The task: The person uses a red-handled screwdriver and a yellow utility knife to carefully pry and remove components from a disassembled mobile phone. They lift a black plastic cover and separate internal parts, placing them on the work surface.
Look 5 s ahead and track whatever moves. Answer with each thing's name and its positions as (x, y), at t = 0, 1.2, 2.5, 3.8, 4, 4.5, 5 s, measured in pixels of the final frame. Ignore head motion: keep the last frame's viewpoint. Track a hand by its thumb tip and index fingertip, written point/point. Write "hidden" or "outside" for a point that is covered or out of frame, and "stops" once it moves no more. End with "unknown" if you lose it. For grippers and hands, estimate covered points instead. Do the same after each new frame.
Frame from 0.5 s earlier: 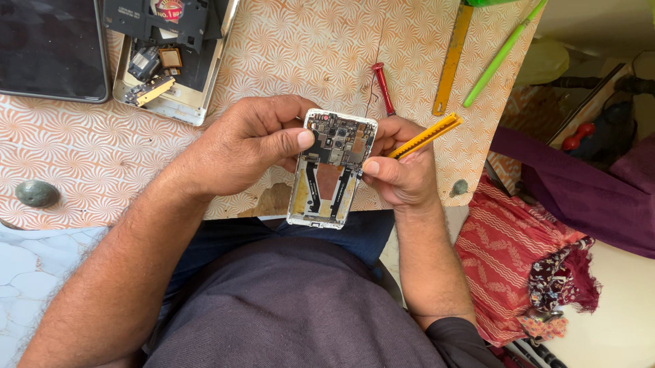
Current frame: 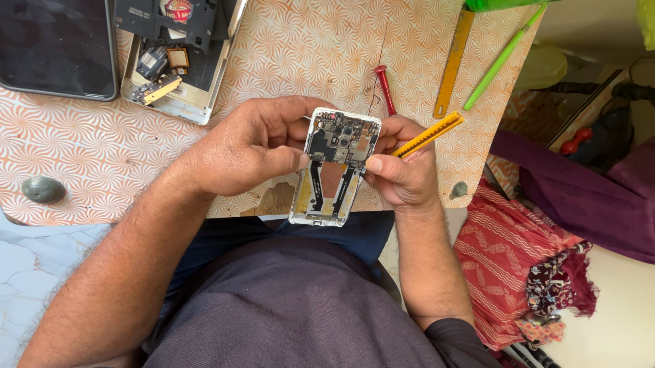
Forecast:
opened white phone with exposed circuit board: (334, 167) (337, 180) (336, 183) (339, 180) (340, 178) (339, 173) (339, 171)
left hand: (302, 163)/(340, 112) (309, 189)/(343, 116) (312, 190)/(346, 120) (314, 187)/(346, 117) (316, 184)/(345, 114) (313, 175)/(346, 119) (311, 173)/(341, 115)

